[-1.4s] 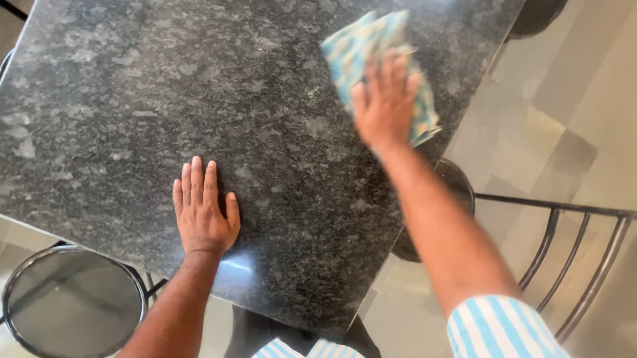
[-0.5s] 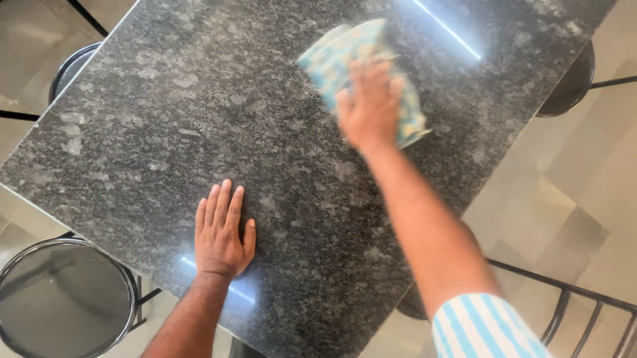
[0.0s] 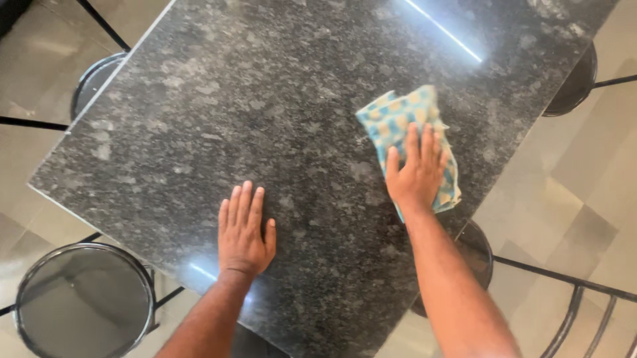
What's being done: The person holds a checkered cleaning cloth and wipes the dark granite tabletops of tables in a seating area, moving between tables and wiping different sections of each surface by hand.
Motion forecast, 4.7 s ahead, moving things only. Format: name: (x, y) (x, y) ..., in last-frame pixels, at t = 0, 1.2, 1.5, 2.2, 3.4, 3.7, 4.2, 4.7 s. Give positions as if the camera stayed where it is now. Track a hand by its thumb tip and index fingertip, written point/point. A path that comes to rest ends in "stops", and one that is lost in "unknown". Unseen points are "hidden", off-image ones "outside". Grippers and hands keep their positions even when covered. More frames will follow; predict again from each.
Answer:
blue and cream checkered cloth: (411, 149) (176, 132) (176, 146) (166, 143) (233, 66) (260, 7) (239, 36) (196, 73)
left hand: (271, 219)/(259, 186) (175, 122)/(143, 84) (174, 150)/(139, 115) (168, 134)/(135, 103) (240, 56)/(210, 16) outside (236, 15)/outside (180, 49)/(160, 33)
right hand: (390, 151)/(410, 124) (335, 117)/(367, 95) (334, 120)/(365, 97) (333, 123)/(364, 101) (330, 123)/(364, 99) (329, 125)/(362, 101) stops

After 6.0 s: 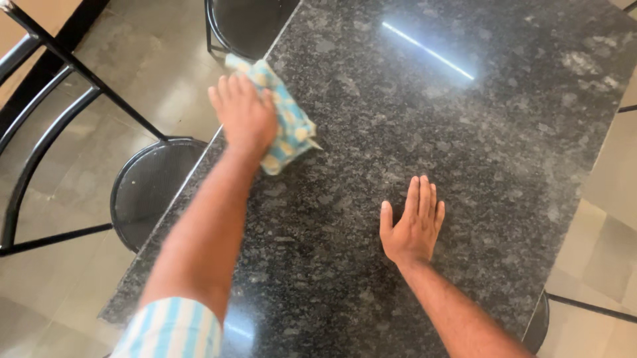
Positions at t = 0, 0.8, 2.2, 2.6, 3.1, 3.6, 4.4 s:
blue and cream checkered cloth: (273, 114) (366, 272) outside (496, 284) (497, 317) (514, 191) (496, 175)
left hand: (269, 93)/(245, 79) (344, 235)/(325, 201) (452, 258)/(428, 225) (452, 258)/(428, 226) (455, 257)/(432, 225) (451, 255)/(430, 223) (447, 256)/(427, 224)
right hand: (386, 203)/(417, 177) (355, 282)/(364, 247) (478, 348)/(510, 340) (478, 270)/(520, 260) (475, 309)/(525, 294) (503, 190)/(528, 165) (483, 177)/(503, 149)

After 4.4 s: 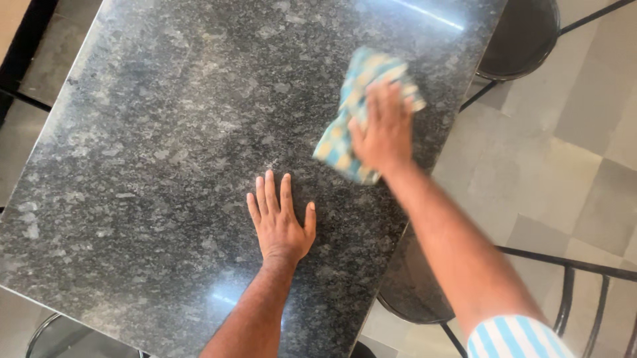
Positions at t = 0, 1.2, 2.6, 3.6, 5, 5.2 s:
blue and cream checkered cloth: (368, 116) (398, 166) (225, 241) (238, 174) (244, 4) (351, 62)
left hand: (310, 205)/(283, 174) (311, 205)/(284, 175) (184, 233)/(189, 228) (248, 207)/(231, 169) (266, 22)/outside (365, 81)/(363, 41)
right hand: (352, 119)/(372, 86) (386, 163)/(417, 132) (279, 224)/(291, 198) (338, 190)/(379, 172) (337, 196)/(379, 178) (335, 195)/(378, 177)

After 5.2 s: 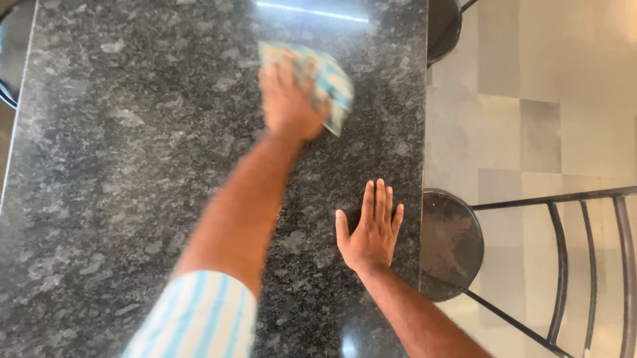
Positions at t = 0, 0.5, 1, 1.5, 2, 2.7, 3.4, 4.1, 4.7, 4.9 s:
blue and cream checkered cloth: (309, 85) (336, 180) (348, 221) (387, 129) (392, 118) (381, 302) (323, 135) (360, 192) outside outside
left hand: (328, 98)/(313, 62) (339, 208)/(328, 167) (318, 237)/(286, 214) (333, 234)/(296, 212) (331, 231)/(294, 213) (332, 233)/(297, 212) (317, 234)/(293, 215) (314, 235)/(294, 214) (342, 324)/(328, 288) outside/(335, 330)
right hand: (340, 213)/(372, 182) (358, 208)/(376, 178) (349, 230)/(360, 216) (394, 123)/(418, 116) (408, 116)/(410, 125) (372, 307)/(399, 276) (316, 145)/(313, 111) (338, 208)/(346, 164) outside/(397, 356) outside

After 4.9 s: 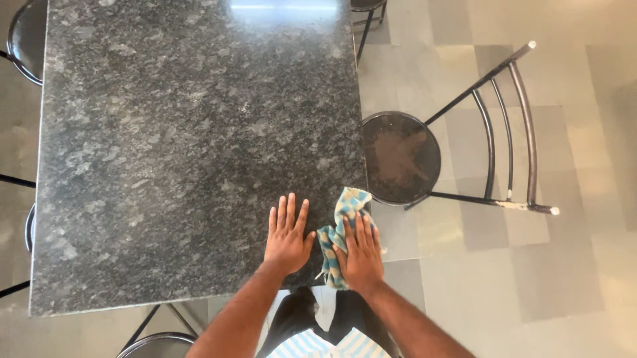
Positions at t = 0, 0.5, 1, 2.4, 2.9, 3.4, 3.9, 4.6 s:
blue and cream checkered cloth: (345, 240) (363, 216) (526, 212) outside outside outside outside outside
left hand: (314, 233)/(304, 200) (315, 229)/(300, 194) (345, 210)/(303, 191) outside outside outside outside outside
right hand: (335, 247)/(347, 218) (378, 209)/(356, 199) (573, 202)/(525, 190) outside outside outside outside outside

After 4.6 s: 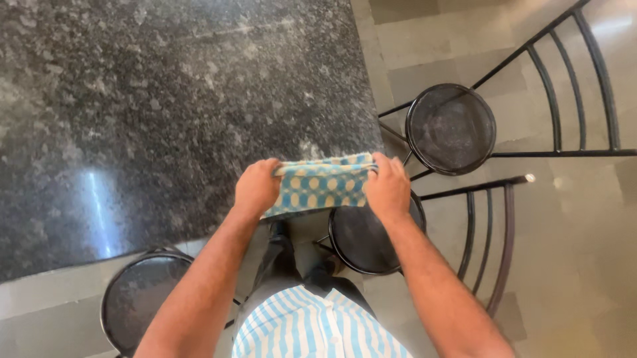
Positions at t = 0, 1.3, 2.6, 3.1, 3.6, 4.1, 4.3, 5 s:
blue and cream checkered cloth: (320, 185) (313, 58) (292, 124) (348, 82) outside outside outside (200, 44)
left hand: (280, 177)/(280, 166) (249, 115)/(221, 92) stops
right hand: (371, 170)/(374, 154) (302, 63)/(306, 37) (276, 142)/(277, 109) (327, 81)/(349, 52) outside outside outside (193, 64)/(184, 30)

